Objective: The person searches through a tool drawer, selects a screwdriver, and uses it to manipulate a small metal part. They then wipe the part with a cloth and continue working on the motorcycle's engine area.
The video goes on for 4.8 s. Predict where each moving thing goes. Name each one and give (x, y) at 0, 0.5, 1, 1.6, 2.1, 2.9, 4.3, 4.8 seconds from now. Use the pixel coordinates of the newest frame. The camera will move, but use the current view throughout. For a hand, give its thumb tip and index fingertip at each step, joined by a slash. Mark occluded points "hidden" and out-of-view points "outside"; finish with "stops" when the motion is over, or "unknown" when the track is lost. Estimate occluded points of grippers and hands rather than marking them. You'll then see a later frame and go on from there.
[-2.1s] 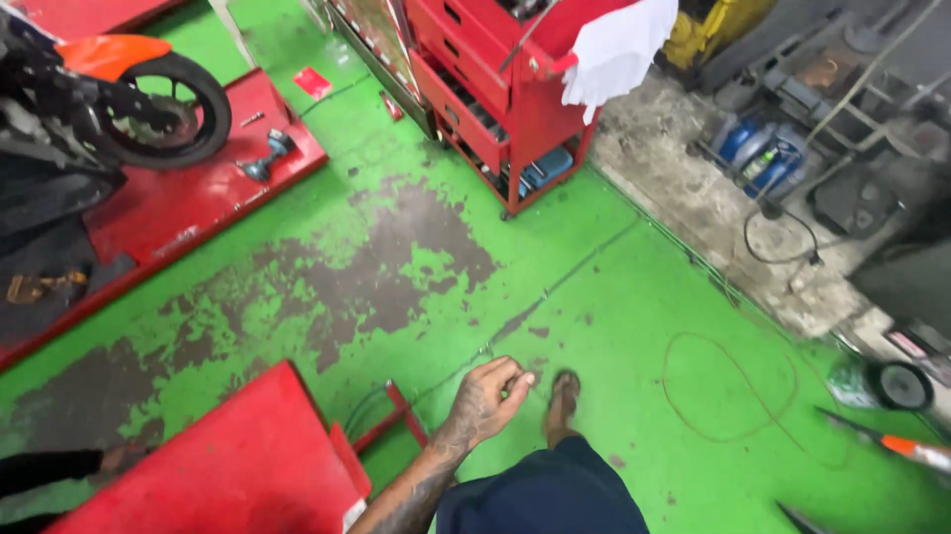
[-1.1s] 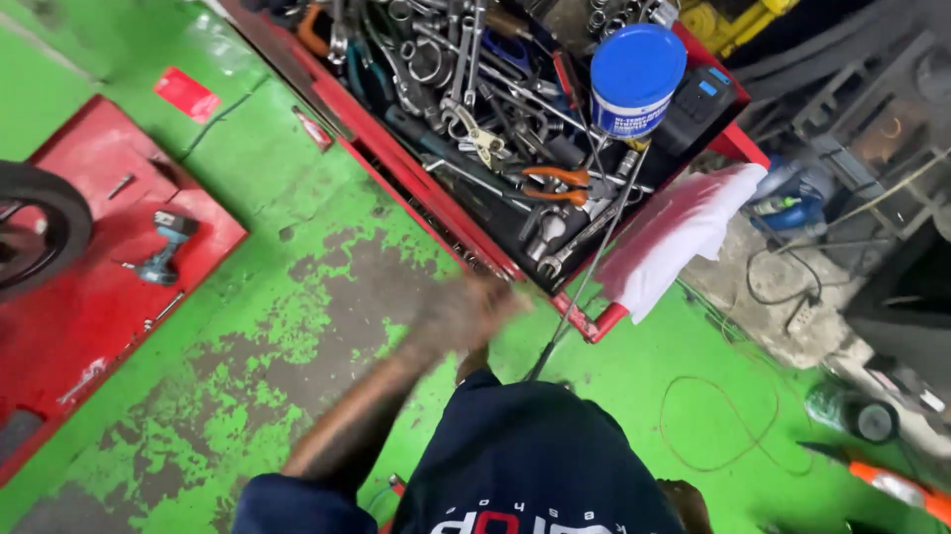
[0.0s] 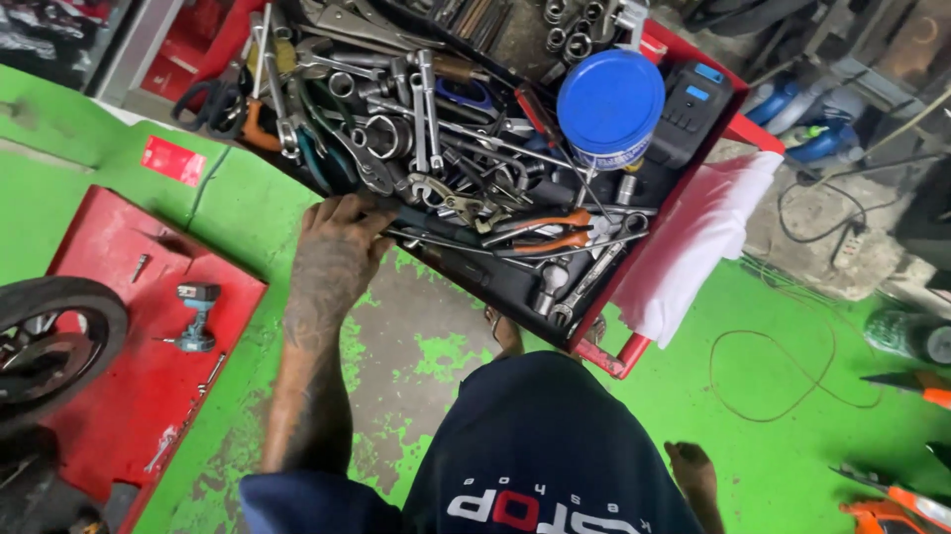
small round metal part: (693, 411) (702, 423) (699, 351) (621, 431) (735, 475) (748, 478) (751, 382) (776, 388)
red-handled screwdriver: (545, 131) (554, 134) (262, 232) outside outside outside (672, 518) (639, 514)
left hand: (392, 248)/(396, 214) (533, 133)/(555, 104) (269, 258)/(237, 225) outside outside outside outside outside
right hand: (665, 440)/(665, 461) (678, 411)/(681, 419) (702, 350)/(690, 342) (617, 404)/(605, 419) (742, 460)/(711, 460) (738, 460)/(717, 467) (745, 364)/(723, 363) (759, 405)/(728, 378)

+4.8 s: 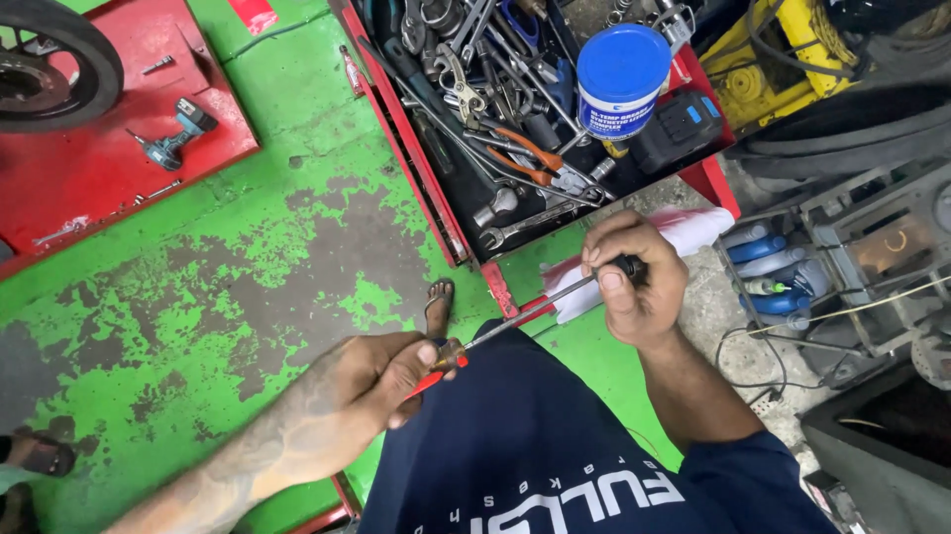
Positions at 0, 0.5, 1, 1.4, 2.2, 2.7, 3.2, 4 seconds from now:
small round metal part: (627, 271) (623, 265) (633, 282) (629, 310) (599, 288) (525, 261) (471, 243) (385, 175)
red-handled screwdriver: (461, 353) (473, 319) (462, 322) (454, 367) (514, 331) (426, 380) (346, 339) (250, 185)
left hand: (432, 351)/(448, 388) (437, 324)/(465, 309) (429, 322)/(452, 309) (446, 396)/(474, 357) (470, 381)/(494, 336) (424, 408)/(412, 374) (322, 340)/(363, 347) (241, 202)/(259, 170)
right hand: (606, 271)/(596, 260) (619, 257)/(604, 254) (612, 279)/(598, 271) (607, 313)/(597, 299) (606, 265)/(599, 265) (517, 249)/(519, 242) (449, 238)/(465, 239) (364, 159)/(377, 176)

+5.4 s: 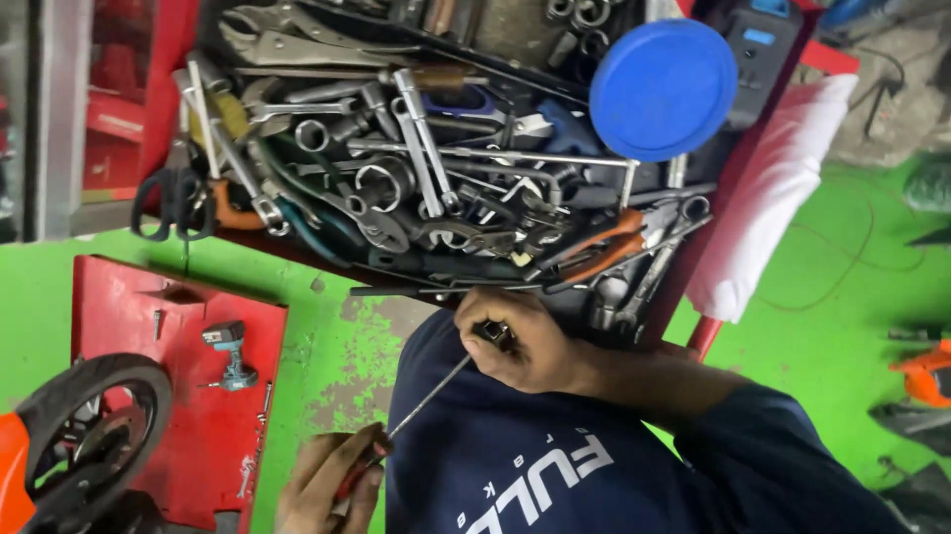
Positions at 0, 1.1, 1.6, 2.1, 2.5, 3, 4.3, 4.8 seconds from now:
small round metal part: (495, 335) (524, 317) (584, 314) (690, 302) (688, 302) (688, 300) (706, 293) (719, 288)
red-handled screwdriver: (382, 442) (406, 415) (322, 337) (456, 58) hidden hidden hidden hidden
left hand: (380, 468)/(379, 429) (407, 451)/(399, 406) (304, 368)/(305, 332) (460, 18)/outside outside outside outside unknown
right hand: (465, 340)/(466, 338) (501, 325)/(495, 321) (550, 322)/(548, 309) (677, 280)/(671, 286) (675, 282)/(675, 287) (674, 280)/(673, 282) (695, 275)/(690, 280) (708, 270)/(701, 275)

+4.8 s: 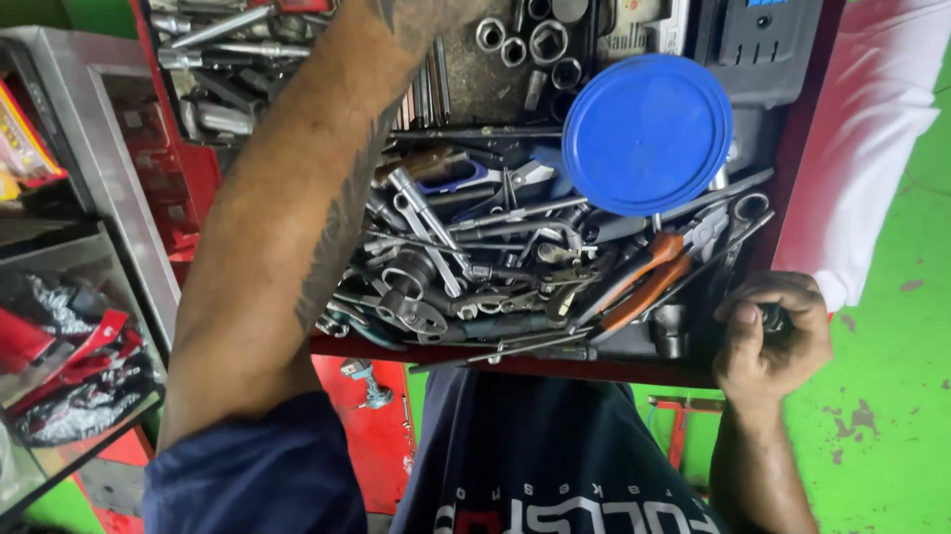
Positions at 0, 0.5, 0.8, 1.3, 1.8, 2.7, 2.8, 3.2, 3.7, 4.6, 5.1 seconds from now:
small round metal part: (771, 319) (777, 329) (762, 327) (760, 400) (724, 381) (780, 396) (785, 396) hidden hidden hidden hidden
red drawer full of hex keys and screwdrivers: hidden hidden hidden (477, 302) (470, 309) hidden hidden hidden hidden (498, 275) (500, 301)
nearly empty red drawer: hidden hidden hidden hidden hidden (490, 318) (483, 311) (461, 333) (469, 323) (475, 314) (475, 314)
right hand: (751, 302)/(748, 301) (761, 314)/(759, 309) (764, 320)/(760, 305) (811, 398)/(756, 379) (703, 364)/(705, 361) (778, 389)/(791, 368) (770, 392)/(783, 367) (784, 360)/(795, 338) (791, 336)/(804, 337) (801, 322)/(818, 332) outside

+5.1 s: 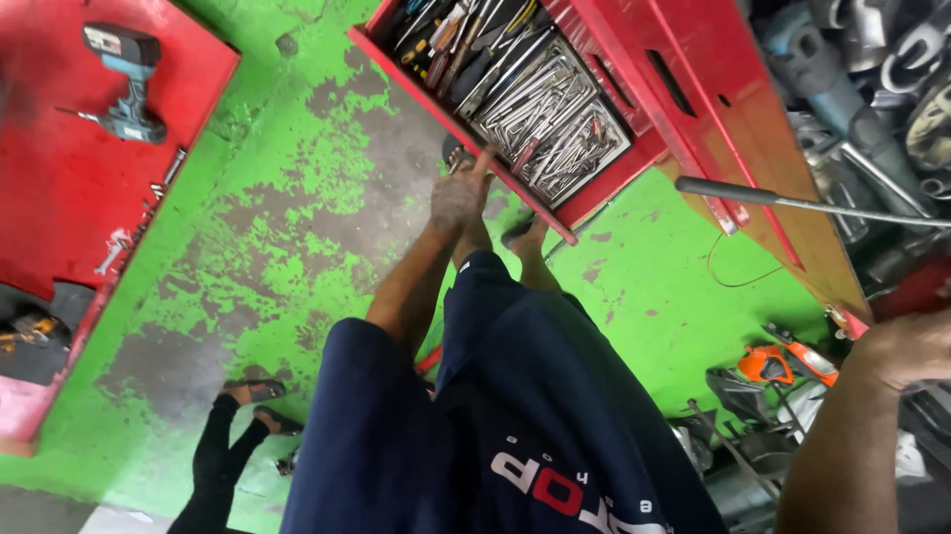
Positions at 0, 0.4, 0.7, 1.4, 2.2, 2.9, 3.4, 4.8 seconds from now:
small round metal part: hidden hidden hidden outside (932, 310) outside (944, 307) (943, 287)
red drawer full of hex keys and screwdrivers: (505, 107) (506, 101) (506, 87) (541, 58) (504, 110) (506, 114) (520, 113) (520, 113)
left hand: (487, 176)/(491, 144) (515, 172)/(498, 175) (536, 167)/(534, 158) (556, 103)/(551, 85) (511, 121)/(470, 136) (485, 152)/(475, 158) outside outside
right hand: outside/(941, 301) outside outside outside (936, 283)/(939, 283) outside outside (944, 260)/outside

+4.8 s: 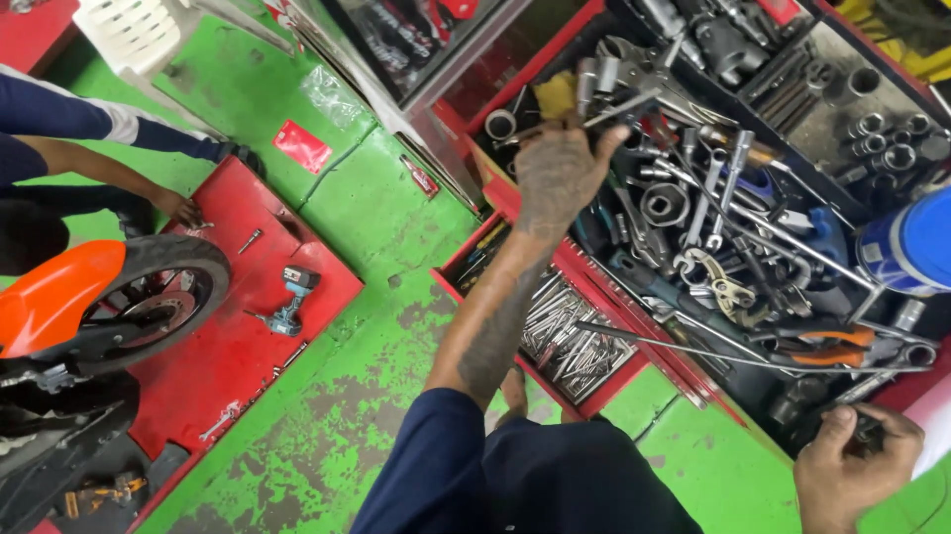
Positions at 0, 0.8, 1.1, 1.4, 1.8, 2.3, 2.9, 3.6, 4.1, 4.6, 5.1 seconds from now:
small round metal part: (865, 432) (866, 436) (864, 437) (863, 437) (861, 438) (866, 438) (855, 434) (862, 447) (856, 450) (864, 452) (873, 451)
long metal rod with black grip: (736, 360) (736, 360) (736, 360) (736, 360) (736, 360) (736, 360) (736, 360) (736, 360) (766, 362) (750, 306) (775, 305)
orange-handled T-shaped tool: (530, 164) (530, 164) (531, 160) (546, 126) (518, 144) (509, 118) (533, 135) (567, 158) stops
brass-colored locking pliers: (724, 286) (724, 286) (724, 286) (724, 286) (724, 286) (724, 286) (724, 286) (748, 268) (827, 235) stops
left hand: (627, 134)/(565, 136) (551, 112)/(550, 102) (534, 154)/(510, 143) (555, 103)/(545, 101) (534, 141)/(514, 116) (533, 98)/(539, 73) (587, 145)/(576, 118) (693, 234)/(731, 216) (708, 283)/(703, 270) (708, 333)/(727, 293) (737, 308)/(741, 307)
right hand: (851, 407)/(863, 412) (851, 408)/(865, 413) (852, 409)/(862, 415) (851, 411)/(862, 416) (849, 411)/(860, 415) (854, 413)/(864, 414) (843, 411)/(850, 413) (850, 421)/(851, 423) (844, 430)/(845, 427) (852, 431)/(851, 430) (862, 429)/(859, 428)

